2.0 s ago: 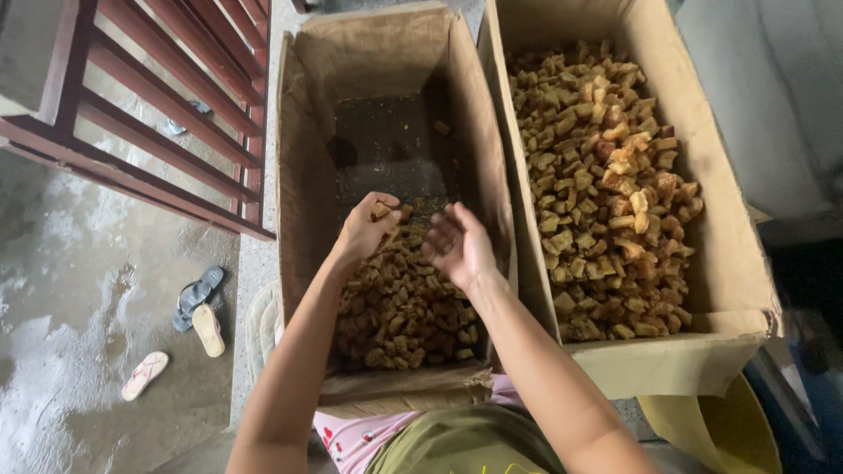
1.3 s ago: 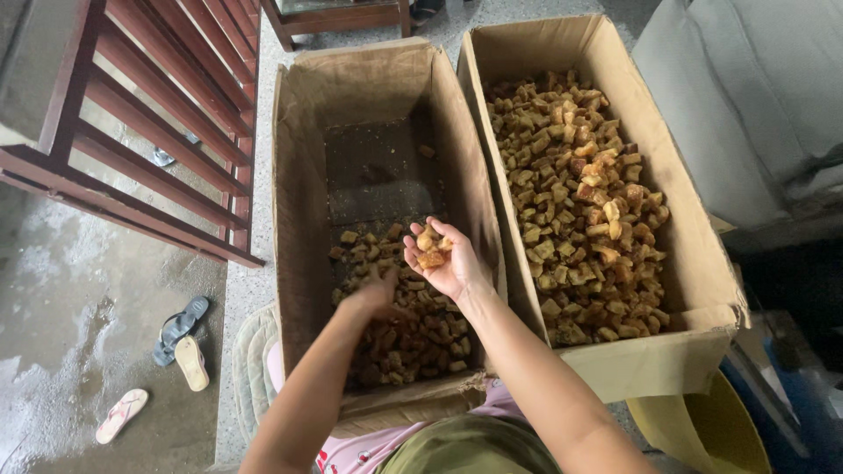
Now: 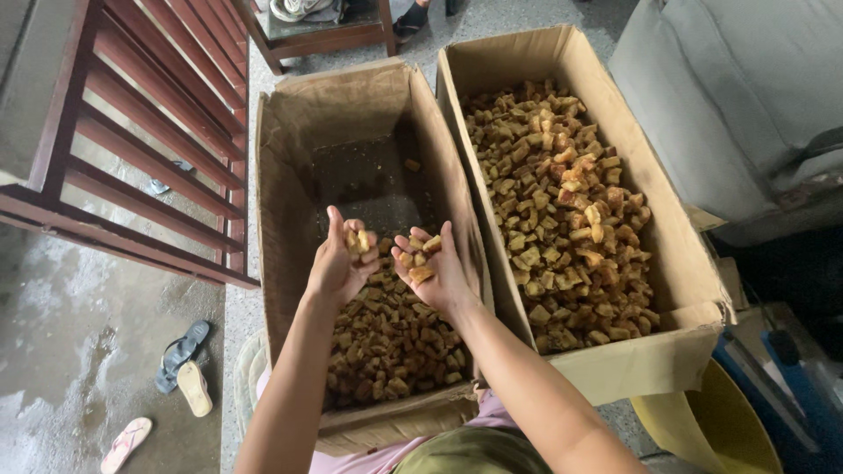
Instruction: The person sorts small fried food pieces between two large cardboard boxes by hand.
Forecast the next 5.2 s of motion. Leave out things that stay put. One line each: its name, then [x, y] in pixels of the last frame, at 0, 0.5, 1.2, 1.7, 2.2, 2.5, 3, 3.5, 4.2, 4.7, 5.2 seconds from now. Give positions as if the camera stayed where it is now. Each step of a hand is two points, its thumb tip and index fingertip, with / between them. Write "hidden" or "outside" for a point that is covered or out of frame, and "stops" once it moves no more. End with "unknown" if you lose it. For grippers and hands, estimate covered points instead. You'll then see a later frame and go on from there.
handful of fried food pieces: [420, 257] [414, 246] [458, 244] [424, 250] [445, 248] [440, 250] [433, 248] [433, 245] stops
few fried food pieces: [361, 245] [360, 236] [374, 241] [385, 245] hidden hidden hidden hidden hidden hidden hidden
few fried food pieces: hidden hidden hidden hidden hidden hidden hidden [363, 243] [367, 239] [386, 227] [362, 244]
left hand: [330, 210]/[360, 232] [327, 221]/[354, 202] [281, 226]/[305, 225] [356, 215]/[381, 204] [356, 212]/[353, 203] [380, 259]/[362, 236] [396, 265]/[382, 241] [375, 246]/[364, 245] [345, 219]/[375, 212] [392, 233]/[398, 228] [343, 213]/[367, 217]
right hand: [448, 224]/[416, 233] [459, 212]/[404, 213] [487, 205]/[457, 223] [464, 219]/[416, 221] [476, 215]/[441, 228] [472, 219]/[439, 230] [465, 219]/[430, 227] [462, 216]/[426, 220] [460, 216]/[417, 210] stops

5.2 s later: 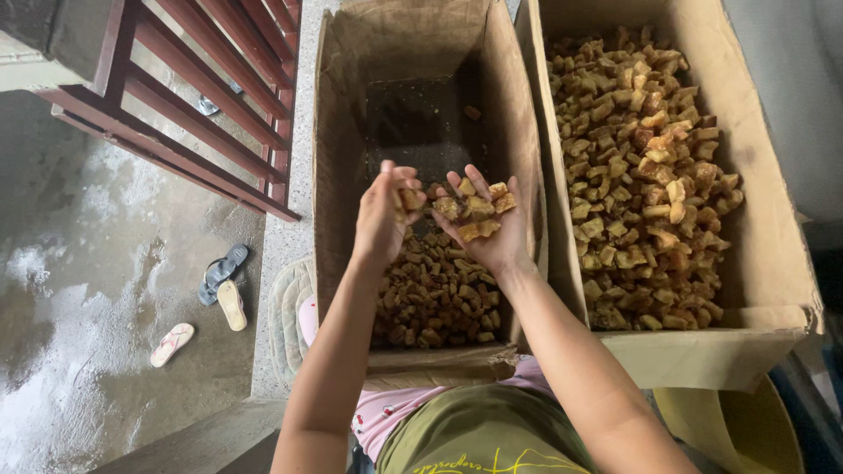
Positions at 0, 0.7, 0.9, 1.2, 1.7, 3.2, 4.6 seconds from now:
handful of fried food pieces: [476, 209] [471, 211] [474, 208] [472, 213] [477, 216] [608, 182] hidden
few fried food pieces: [410, 201] [405, 198] [396, 187] [425, 180] hidden hidden hidden
left hand: [394, 166]/[418, 173] [379, 170]/[402, 177] [380, 176]/[395, 163] [423, 178]/[429, 163] [420, 189]/[408, 158] [373, 188]/[373, 179] [439, 224]/[450, 196]
right hand: [516, 184]/[469, 170] [509, 185]/[459, 171] [514, 181]/[463, 168] [508, 186]/[458, 174] [511, 191]/[470, 180] [649, 142]/[617, 153] [515, 182]/[526, 169]

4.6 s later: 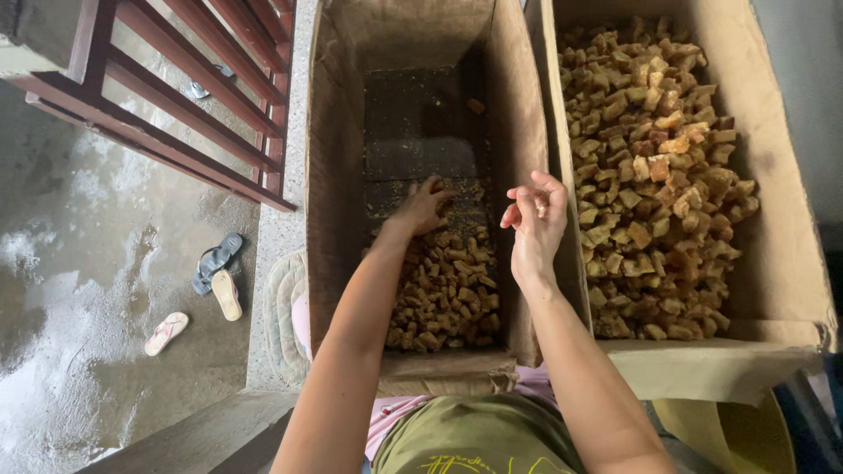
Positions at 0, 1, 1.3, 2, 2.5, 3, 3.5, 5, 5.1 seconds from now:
small handful of fried food pieces: hidden hidden hidden [492, 222] [494, 222] [528, 220] [508, 229] [687, 225] hidden
left hand: [440, 224]/[452, 194] [439, 222]/[442, 214] [435, 241]/[456, 222] [475, 229]/[500, 188] [446, 182]/[449, 154] [483, 237]/[492, 215] [445, 141]/[448, 122] [424, 201]/[427, 183] [420, 202]/[424, 184]
right hand: [523, 189]/[534, 175] [524, 189]/[532, 179] [519, 190]/[527, 179] [515, 198]/[468, 198] [516, 195]/[491, 197] [553, 191]/[524, 195] [531, 203]/[508, 207] [691, 223]/[696, 203] [668, 209]/[684, 187]

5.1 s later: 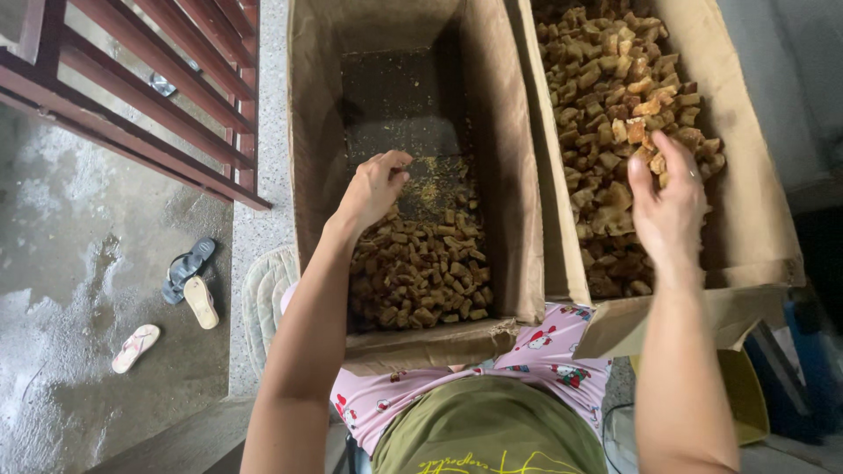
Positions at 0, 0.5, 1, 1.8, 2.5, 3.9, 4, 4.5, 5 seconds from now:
handful of fried food pieces: hidden hidden hidden [472, 185] [486, 179] [494, 176] [496, 177] [497, 177] [489, 180]
left hand: [405, 174]/[407, 156] [390, 180]/[390, 163] [394, 183]/[395, 166] [383, 217]/[402, 202] [437, 318]/[466, 306] [471, 301]/[474, 291] [474, 317]/[486, 311] [431, 212]/[442, 203] [369, 208]/[370, 199]
right hand: [639, 155]/[651, 134] [475, 185]/[470, 173] [455, 187]/[458, 185] [481, 156]/[470, 159] [513, 151]/[486, 157] [520, 145]/[498, 154] [522, 148]/[500, 155] [521, 149]/[500, 158] [515, 151]/[491, 157]

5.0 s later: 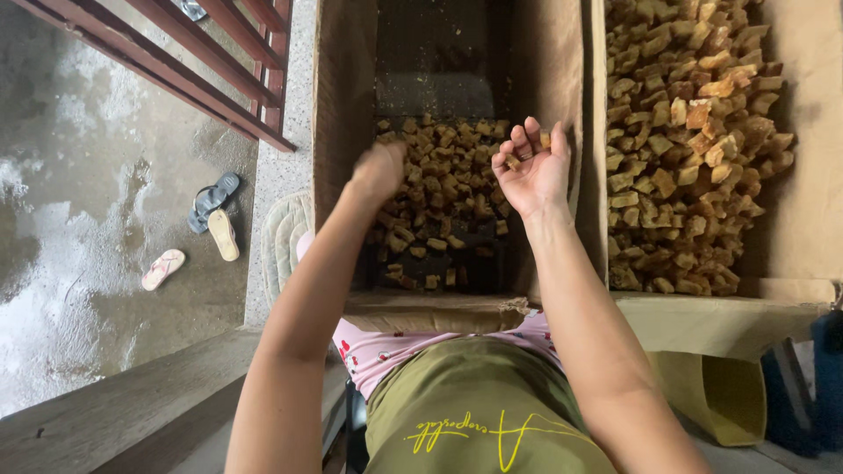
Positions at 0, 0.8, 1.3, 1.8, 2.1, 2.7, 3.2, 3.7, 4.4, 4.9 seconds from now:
handful of fried food pieces: [527, 151] [486, 166] [480, 168] [493, 164] [525, 159] [520, 160] [507, 162] [505, 160] [528, 158] [527, 158]
few fried food pieces: hidden hidden hidden hidden hidden [426, 146] [484, 150] hidden hidden hidden
left hand: [395, 163]/[398, 153] [445, 164]/[456, 158] [477, 160]/[478, 126] [473, 144]/[481, 104] [435, 172]/[430, 145] [421, 145]/[434, 125] [477, 154]/[485, 132] [475, 134]/[499, 88] [420, 209]/[441, 185] [414, 133]/[432, 143]
right hand: [562, 122]/[533, 125] [516, 140]/[475, 136] [503, 149]/[467, 146] [516, 139]/[485, 133] [555, 133]/[528, 134] [551, 133]/[524, 131] [529, 139]/[500, 120] [531, 136]/[506, 122] [557, 131]/[538, 126] [558, 132]/[537, 128]

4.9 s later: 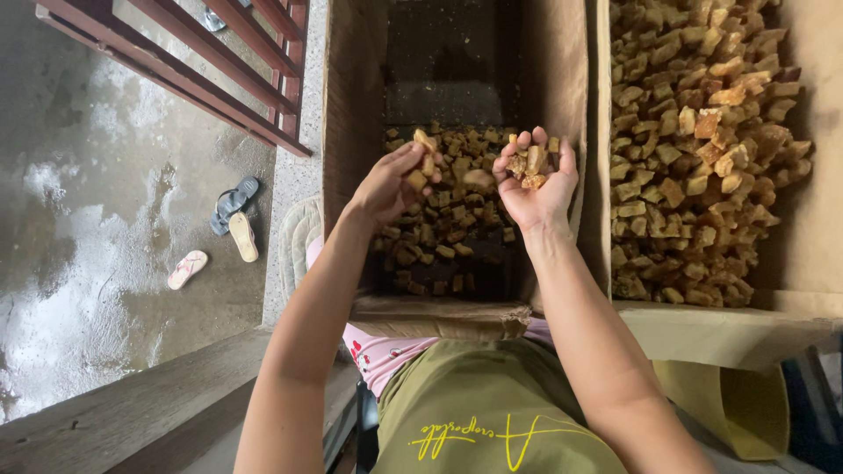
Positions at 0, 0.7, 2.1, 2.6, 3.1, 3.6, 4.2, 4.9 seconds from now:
handful of fried food pieces: [532, 162] [531, 160] [502, 174] [503, 177] [533, 161] [536, 163] [531, 163] [540, 165]
left hand: [419, 139]/[437, 148] [430, 159]/[429, 138] [501, 133]/[502, 107] [515, 154]/[506, 89] [462, 192]/[463, 156] [442, 164]/[446, 162] [433, 168]/[445, 128] [425, 137]/[441, 115]
right hand: [563, 136]/[541, 133] [563, 134]/[539, 126] [529, 140]/[500, 132] [529, 138]/[500, 134] [562, 135]/[547, 120] [565, 135]/[549, 124] [563, 136]/[540, 117] [566, 143]/[549, 124]

